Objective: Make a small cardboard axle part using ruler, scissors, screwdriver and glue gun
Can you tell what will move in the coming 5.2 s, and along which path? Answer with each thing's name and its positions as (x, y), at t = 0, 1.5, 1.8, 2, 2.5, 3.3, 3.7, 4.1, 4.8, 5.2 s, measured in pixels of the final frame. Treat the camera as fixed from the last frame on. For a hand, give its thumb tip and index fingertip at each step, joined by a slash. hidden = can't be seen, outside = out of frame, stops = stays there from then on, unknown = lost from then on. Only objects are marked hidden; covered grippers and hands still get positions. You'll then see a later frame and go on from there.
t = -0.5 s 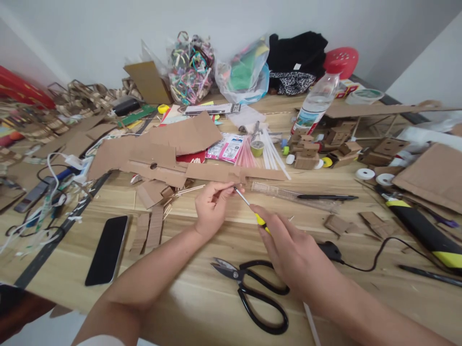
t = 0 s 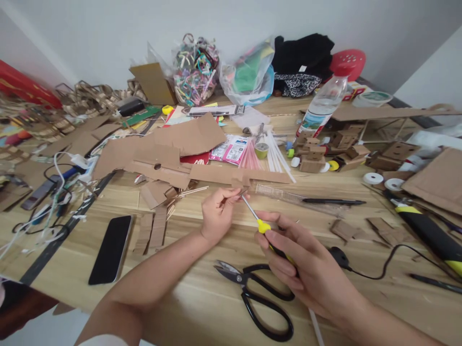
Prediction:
yellow and black screwdriver: (263, 227) (268, 223) (265, 227) (268, 224) (268, 224) (268, 228) (263, 227) (297, 204) (294, 203) (292, 204)
small folded cardboard strip: (240, 184) (259, 213) (254, 192) (264, 214) (266, 212) (266, 216) (248, 183) (249, 190) (255, 209) (261, 211)
left hand: (238, 192)/(241, 193) (257, 212)/(264, 213) (253, 203)/(255, 205) (258, 210)/(261, 213) (257, 209)/(258, 212) (253, 209)/(255, 211) (250, 192)/(242, 194) (240, 180)/(229, 184) (246, 186)/(245, 191) (256, 205)/(259, 195)
right hand: (260, 227)/(249, 218) (263, 218)/(260, 233) (264, 225)/(260, 242) (264, 222)/(261, 236) (265, 222)/(258, 233) (263, 226)/(259, 234) (259, 226)/(259, 236) (276, 209)/(274, 207) (264, 219)/(276, 208) (264, 215)/(275, 209)

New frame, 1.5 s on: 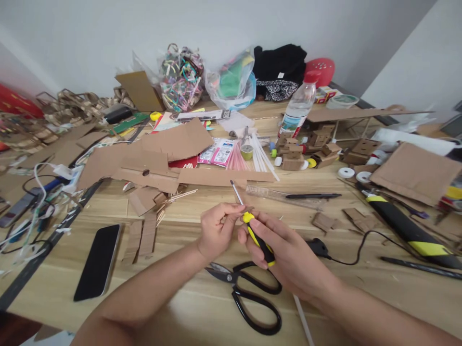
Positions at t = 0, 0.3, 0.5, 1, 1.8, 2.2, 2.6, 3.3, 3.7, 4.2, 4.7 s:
yellow and black screwdriver: (248, 219) (246, 223) (250, 220) (251, 220) (251, 224) (246, 225) (271, 202) (271, 201) (270, 202) (326, 167) (450, 280)
small folded cardboard strip: (243, 211) (237, 192) (247, 212) (248, 210) (248, 214) (232, 183) (234, 190) (239, 208) (245, 209) (236, 212) (218, 220)
left hand: (240, 210)/(248, 211) (236, 202)/(239, 204) (240, 209)/(245, 211) (240, 207)/(242, 210) (237, 207)/(239, 210) (232, 191)/(227, 194) (224, 181)/(215, 186) (231, 186)/(231, 191) (240, 204)/(244, 195) (234, 208)/(231, 198) (214, 220)/(213, 214)
right hand: (243, 215)/(243, 230) (244, 222)/(244, 238) (245, 219)/(245, 233) (245, 219)/(242, 230) (244, 223)/(243, 231) (240, 223)/(243, 233) (254, 205)/(256, 204) (246, 216)/(258, 205) (246, 212)/(257, 206) (304, 173)/(307, 168) (411, 267)/(405, 272)

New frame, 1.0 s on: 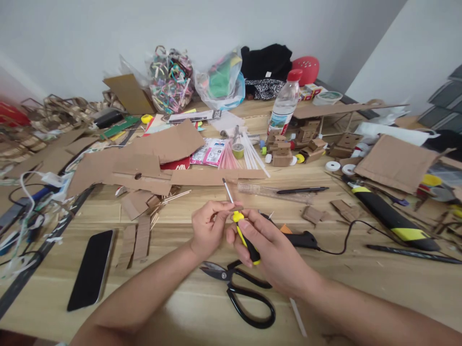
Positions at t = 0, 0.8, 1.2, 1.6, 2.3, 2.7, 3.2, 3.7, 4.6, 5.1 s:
yellow and black screwdriver: (238, 217) (238, 221) (233, 222) (254, 198) (255, 197) (255, 198) (305, 162) (421, 261) (372, 267) (372, 267)
small folded cardboard strip: (238, 208) (238, 211) (222, 182) (225, 189) (230, 206) (236, 207) (229, 210) (212, 220) (212, 219) (216, 219)
left hand: (229, 205)/(232, 208) (226, 206)/(230, 208) (222, 190)/(218, 193) (214, 180)/(207, 186) (222, 185)/(222, 190) (230, 202)/(235, 193) (226, 207)/(224, 197) (208, 220)/(207, 214) (203, 223)/(205, 216) (204, 224)/(208, 217)
right hand: (233, 216)/(232, 227) (232, 220)/(233, 229) (228, 220)/(233, 231) (240, 202)/(245, 201) (235, 213)/(247, 202) (235, 210)/(246, 203) (289, 169)/(292, 163) (392, 252)/(386, 258) (358, 235)/(344, 227) (238, 167)/(242, 159)

